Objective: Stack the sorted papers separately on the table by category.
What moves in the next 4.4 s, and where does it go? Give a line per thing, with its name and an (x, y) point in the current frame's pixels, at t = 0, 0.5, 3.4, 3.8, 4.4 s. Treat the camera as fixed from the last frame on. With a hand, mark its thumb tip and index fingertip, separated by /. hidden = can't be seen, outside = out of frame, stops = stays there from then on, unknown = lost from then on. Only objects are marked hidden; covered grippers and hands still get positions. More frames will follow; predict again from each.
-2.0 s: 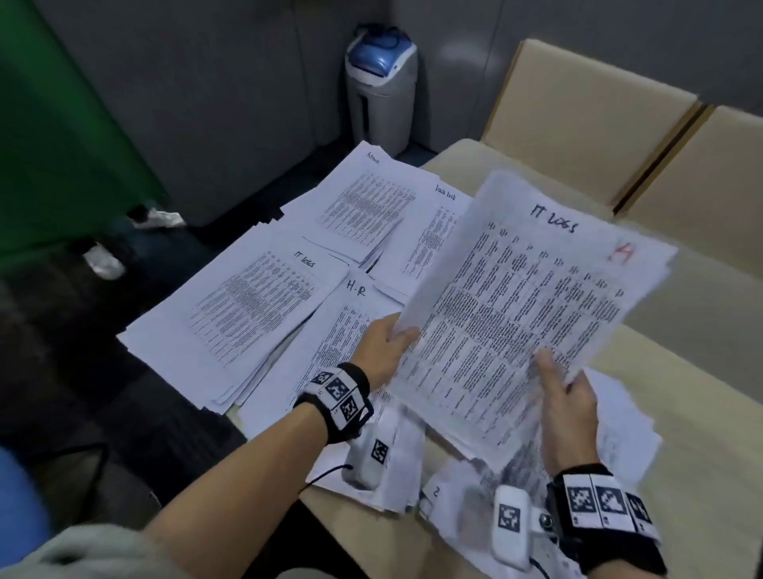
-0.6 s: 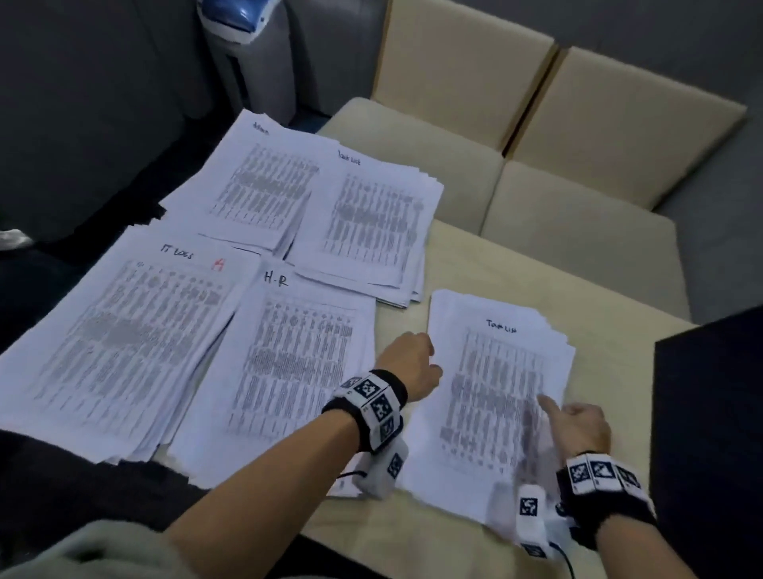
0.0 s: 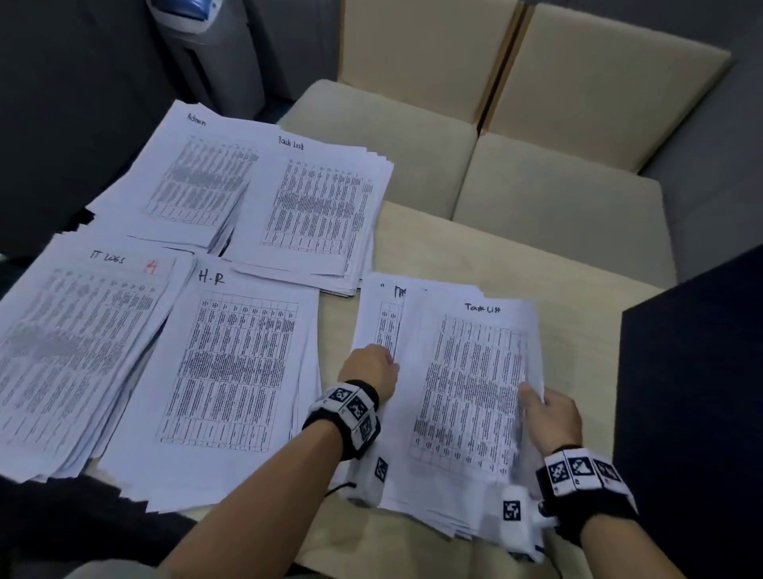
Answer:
thin bunch of Task List papers: (467, 400) (458, 433) (480, 401) (498, 418) (505, 404)
left hand: (392, 361)/(389, 372) (389, 358)/(362, 365) (392, 344)/(423, 342) (380, 368)/(409, 364) (411, 369)/(395, 357)
right hand: (526, 385)/(519, 398) (508, 430)/(500, 414) (534, 389)/(527, 387) (546, 409)/(533, 403) (550, 414)/(553, 417)

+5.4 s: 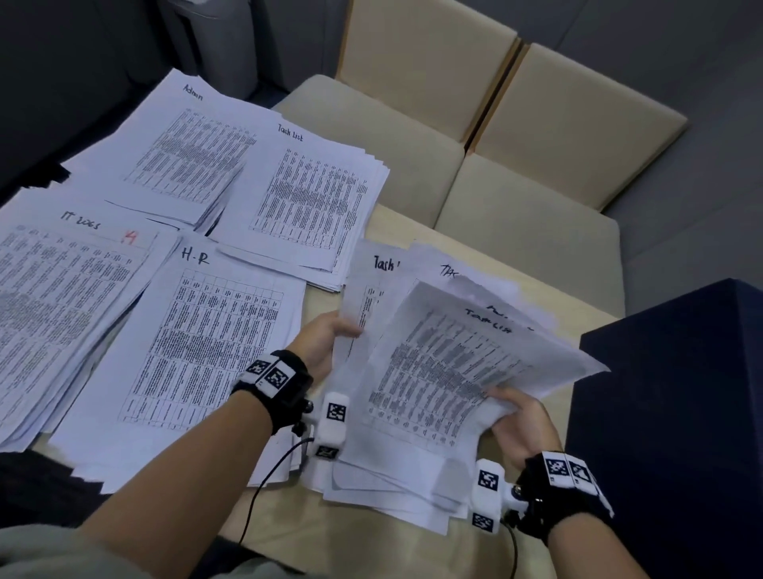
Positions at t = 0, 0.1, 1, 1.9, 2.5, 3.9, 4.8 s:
thin bunch of Task List papers: (444, 382) (434, 370) (477, 299) (117, 204) (165, 238) (301, 196) (301, 196)
ADMIN sheet: hidden hidden hidden (392, 362) (392, 362) (392, 362) (450, 426)
left hand: (363, 336)/(374, 326) (366, 327)/(377, 322) (398, 274)/(394, 268) (31, 226)/(35, 229) (95, 263)/(100, 268) (356, 333)/(332, 325) (345, 344)/(358, 336)
right hand: (484, 389)/(482, 373) (476, 375)/(474, 365) (512, 304)/(510, 337) (327, 326)/(322, 339) (383, 358)/(377, 358) (461, 397)/(459, 405) (509, 423)/(496, 415)

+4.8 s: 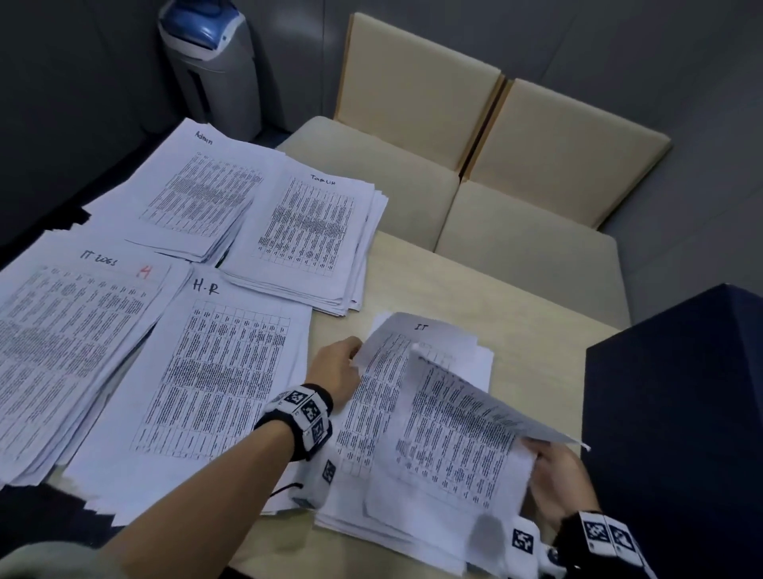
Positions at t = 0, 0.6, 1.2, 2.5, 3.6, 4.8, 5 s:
ADMIN sheet: (459, 444) (362, 333) (161, 234) (185, 189) stops
bunch of IT papers: (399, 382) (397, 380) (397, 380) (397, 380) (457, 420) (450, 442) (455, 445)
left hand: (351, 367)/(363, 358) (296, 337)/(300, 346) (101, 212)/(105, 234) (367, 381)/(350, 373) (368, 384)/(349, 386) (384, 403)/(405, 402) (365, 389)/(358, 368)
right hand: (519, 440)/(506, 433) (444, 351)/(433, 347) (315, 351)/(317, 354) (423, 416)/(470, 434) (523, 420)/(515, 421) (498, 456)/(503, 436) (505, 460)/(500, 442)

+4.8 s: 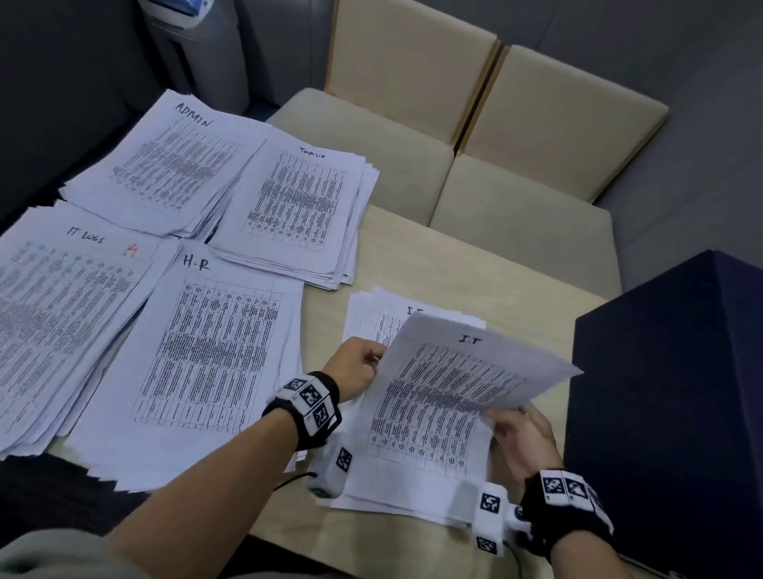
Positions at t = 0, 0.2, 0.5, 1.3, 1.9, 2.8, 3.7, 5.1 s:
bunch of IT papers: (439, 406) (445, 410) (444, 422) (455, 410) (453, 392) (438, 416) (448, 434) (442, 440)
left hand: (376, 373)/(396, 371) (358, 360)/(350, 340) (368, 371)/(379, 368) (399, 360)/(384, 375) (398, 375)/(400, 357) (369, 337)/(385, 357) (365, 368)/(349, 353) (371, 366)/(359, 372)
right hand: (487, 420)/(492, 402) (494, 424)/(489, 408) (497, 429)/(496, 416) (498, 435)/(501, 422) (497, 425)/(493, 416) (500, 396)/(489, 400) (501, 437)/(501, 425) (501, 422)/(498, 418)

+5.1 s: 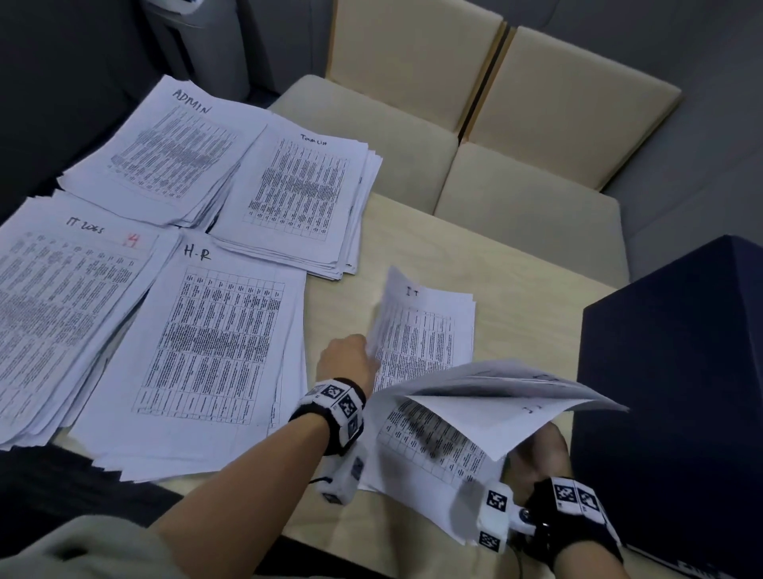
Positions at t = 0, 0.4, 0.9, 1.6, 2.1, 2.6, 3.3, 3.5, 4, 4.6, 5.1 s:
bunch of IT papers: (447, 430) (449, 408) (463, 388) (425, 382) (490, 215) (421, 233) (39, 294) (32, 295) stops
H.R paper stack: (205, 349) (205, 349) (205, 349) (205, 349) (205, 349) (205, 349) (205, 349) (206, 353) (214, 388) (409, 324) (422, 346)
left hand: (375, 356)/(363, 362) (406, 365)/(391, 322) (351, 291)/(359, 299) (361, 279)/(365, 300) (404, 249)/(397, 253) (325, 245)/(327, 252) outside outside (105, 315)/(105, 308) (339, 314)/(336, 288) (341, 288)/(326, 280)
right hand: (508, 412)/(505, 408) (512, 387)/(506, 388) (511, 405)/(509, 392) (474, 370)/(474, 371) (515, 256)/(516, 242) (442, 250)/(439, 256) (259, 334)/(270, 355) (252, 339)/(277, 354) (259, 387)/(272, 376) (483, 369)/(486, 347) (484, 378)/(505, 354)

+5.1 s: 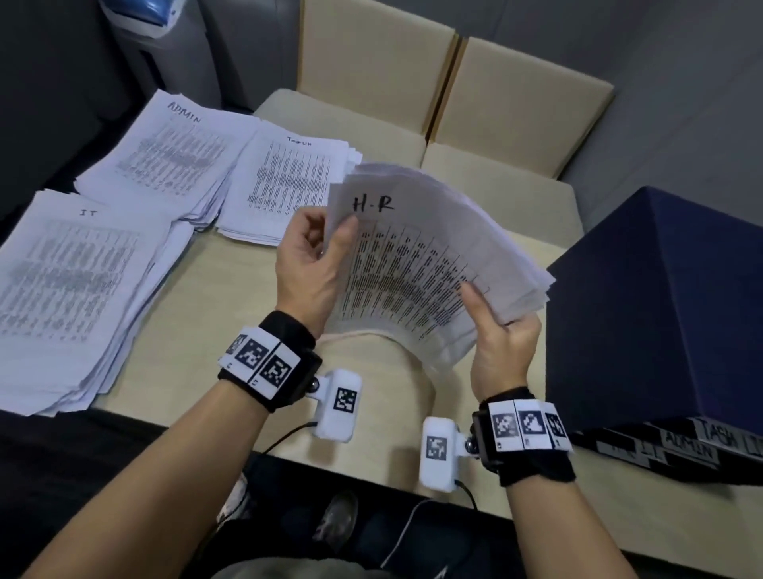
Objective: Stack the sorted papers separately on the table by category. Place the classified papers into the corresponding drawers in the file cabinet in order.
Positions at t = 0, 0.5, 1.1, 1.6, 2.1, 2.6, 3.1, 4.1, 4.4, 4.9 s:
thin bunch of Task List papers: (290, 181) (290, 181) (290, 181) (290, 181) (290, 181) (290, 181) (290, 181) (290, 181) (290, 181) (319, 202)
H.R paper stack: (417, 269) (421, 258) (443, 308) (579, 529) outside (671, 521) (596, 448) hidden hidden hidden
thick Task List paper stack: (290, 191) (290, 191) (290, 191) (290, 191) (290, 191) (290, 191) (290, 191) (290, 191) (290, 191) (322, 207)
left hand: (356, 222)/(341, 224) (375, 267)/(366, 272) (415, 328)/(400, 311) (497, 471)/(495, 461) (619, 546)/(609, 554) (512, 521)/(508, 534) (450, 482)/(447, 492) (246, 208)/(236, 200) (263, 187)/(232, 169) (286, 196)/(264, 192)
right hand: (466, 292)/(481, 276) (432, 301)/(438, 295) (504, 440)/(504, 419) outside outside outside (634, 462)/(635, 453) (351, 238)/(353, 244) (326, 182)/(353, 204) (342, 195)/(346, 190)

